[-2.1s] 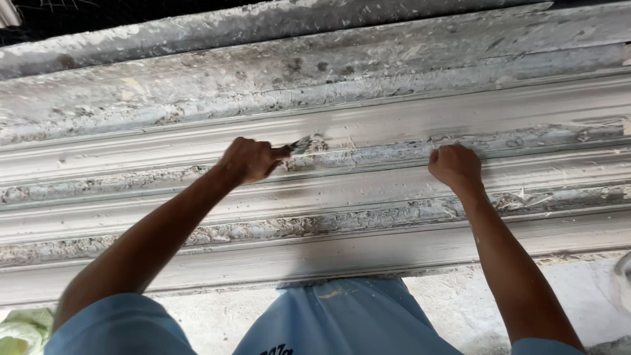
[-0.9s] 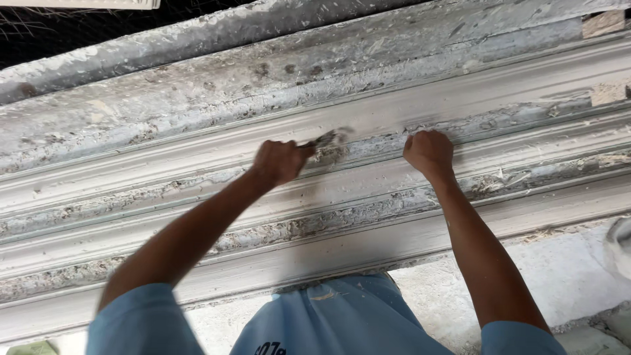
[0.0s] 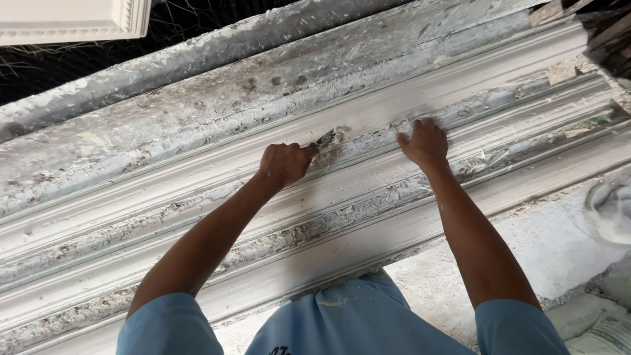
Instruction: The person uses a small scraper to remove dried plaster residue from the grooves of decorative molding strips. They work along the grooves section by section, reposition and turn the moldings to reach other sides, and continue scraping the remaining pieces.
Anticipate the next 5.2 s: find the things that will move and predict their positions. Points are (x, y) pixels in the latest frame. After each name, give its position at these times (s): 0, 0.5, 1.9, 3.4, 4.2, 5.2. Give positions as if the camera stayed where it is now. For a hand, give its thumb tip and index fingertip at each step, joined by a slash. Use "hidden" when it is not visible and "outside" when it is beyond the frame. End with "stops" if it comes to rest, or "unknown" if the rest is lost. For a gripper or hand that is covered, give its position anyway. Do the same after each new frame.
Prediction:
small metal scraper with purple handle: (319, 143) (311, 146) (320, 149) (345, 142) (348, 139) (377, 135)
left hand: (303, 160)/(310, 152) (299, 166)/(306, 155) (314, 162)/(321, 153) (336, 154)/(343, 146) (344, 153)/(346, 145) (367, 152)/(369, 146)
right hand: (395, 134)/(414, 123) (407, 131)/(416, 120) (406, 129)/(440, 108) (404, 131)/(437, 114) (403, 131)/(440, 112) (399, 135)/(433, 114)

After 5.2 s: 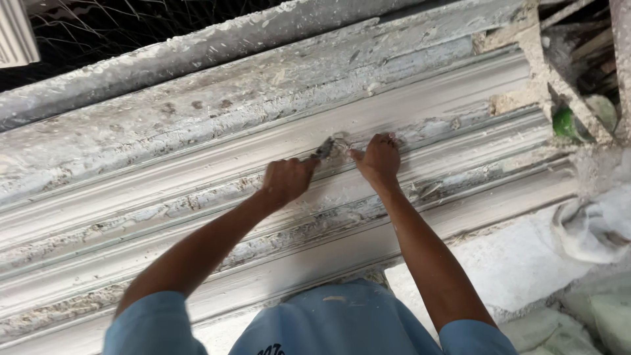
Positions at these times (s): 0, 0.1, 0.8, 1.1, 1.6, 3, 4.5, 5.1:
small metal scraper with purple handle: (321, 151) (326, 150) (346, 142) (357, 140) (365, 140) (415, 123) (423, 120) (446, 114)
left hand: (309, 169)/(314, 162) (311, 167)/(317, 159) (333, 164)/(336, 156) (342, 162)/(345, 154) (358, 156)/(360, 146) (397, 141)/(393, 135) (423, 132)/(422, 127) (433, 133)/(431, 128)
right hand: (347, 151)/(383, 131) (352, 151)/(382, 131) (459, 120)/(465, 109) (457, 126)/(462, 117) (460, 128)/(462, 121) (487, 176)/(492, 160) stops

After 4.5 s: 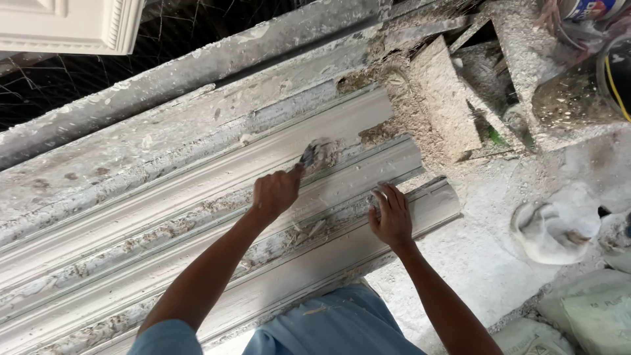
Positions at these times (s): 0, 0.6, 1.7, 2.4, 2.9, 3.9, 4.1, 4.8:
small metal scraper with purple handle: (307, 158) (329, 149) (326, 150) (334, 146) (357, 135) (383, 125) (369, 139) (373, 155)
left hand: (306, 170)/(309, 164) (318, 169)/(319, 163) (324, 162)/(326, 156) (337, 156)/(338, 153) (343, 153)/(346, 149) (370, 143)/(369, 141) (366, 149)/(365, 146) (369, 169)/(364, 151)
right hand: (373, 205)/(375, 190) (375, 206)/(376, 191) (401, 182)/(403, 163) (402, 181)/(409, 159) (400, 181)/(408, 158) (400, 181)/(408, 159) (401, 181)/(409, 158) (405, 177)/(415, 156)

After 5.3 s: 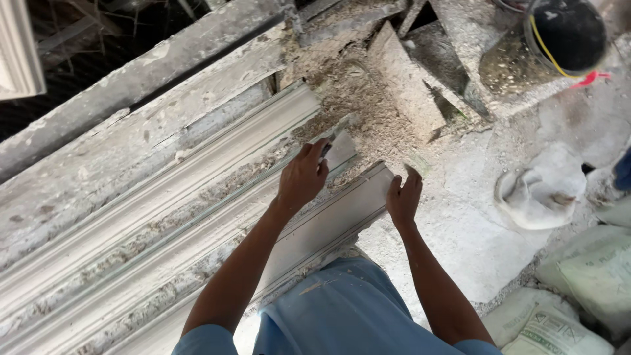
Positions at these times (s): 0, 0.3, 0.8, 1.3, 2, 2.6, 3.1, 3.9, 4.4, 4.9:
small metal scraper with purple handle: (328, 144) (389, 156) (387, 162) (368, 168) (353, 182) (344, 185) (356, 171) (296, 216) (217, 337) outside
long white plaster molding strip: (296, 247) (314, 246) (315, 249) (314, 244) (286, 254) (283, 256) (292, 248) outside stops
left hand: (331, 164)/(330, 143) (376, 174)/(382, 161) (381, 178)/(382, 169) (363, 169)/(363, 172) (341, 192)/(346, 191) (337, 192)/(329, 194) (356, 172)/(346, 174) (297, 233)/(287, 219) outside/(216, 344) outside
right hand: (399, 176)/(406, 164) (410, 185)/(412, 178) (404, 201)/(396, 196) (403, 198)/(390, 197) (391, 202)/(390, 200) (391, 201)/(390, 200) (405, 200)/(373, 197) (447, 185)/(429, 176) (291, 240)/(292, 237) outside

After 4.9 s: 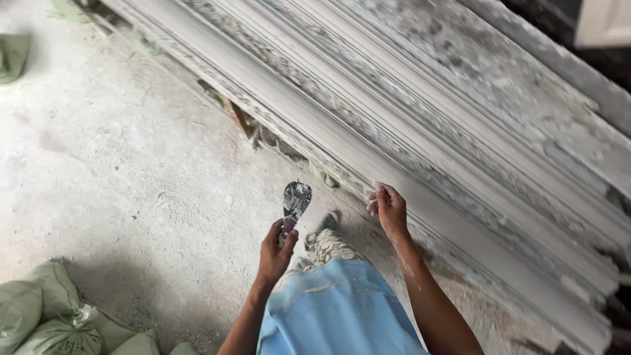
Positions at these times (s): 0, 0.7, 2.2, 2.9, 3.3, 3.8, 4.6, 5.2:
small metal scraper with purple handle: (293, 209) (216, 122) outside outside outside outside outside outside
left hand: (294, 231)/(289, 221) (223, 136)/(222, 133) outside outside outside outside outside outside
right hand: (378, 185)/(372, 182) (253, 101)/(254, 107) outside outside outside outside (164, 9)/(175, 8) (173, 7)/(191, 5)

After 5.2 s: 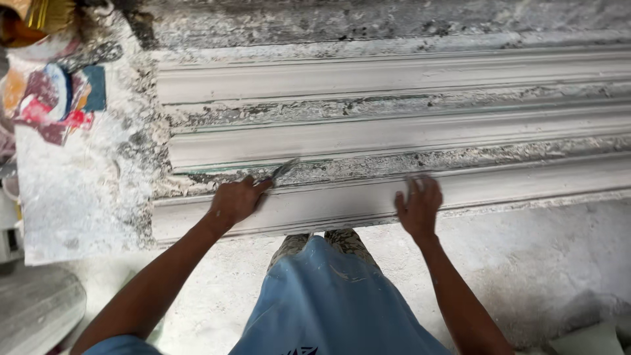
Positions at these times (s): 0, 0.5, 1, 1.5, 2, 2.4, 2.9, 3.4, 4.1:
small metal scraper with purple handle: (278, 174) (309, 168) (324, 166) (387, 164) (410, 162) (476, 155) (451, 153) (437, 154) (534, 150)
left hand: (281, 192)/(287, 178) (300, 183)/(308, 175) (313, 182)/(320, 173) (370, 180)/(372, 175) (399, 178)/(403, 171) (460, 169)/(463, 161) (439, 167)/(437, 162) (435, 168)/(440, 158) (534, 161)/(533, 156)
right hand: (395, 187)/(409, 171) (399, 195)/(455, 176) (402, 198)/(457, 178) (406, 199)/(456, 182) (402, 204)/(445, 189) (522, 194)/(546, 183) (525, 186)/(572, 171) (526, 186)/(572, 173) (530, 187)/(575, 175)

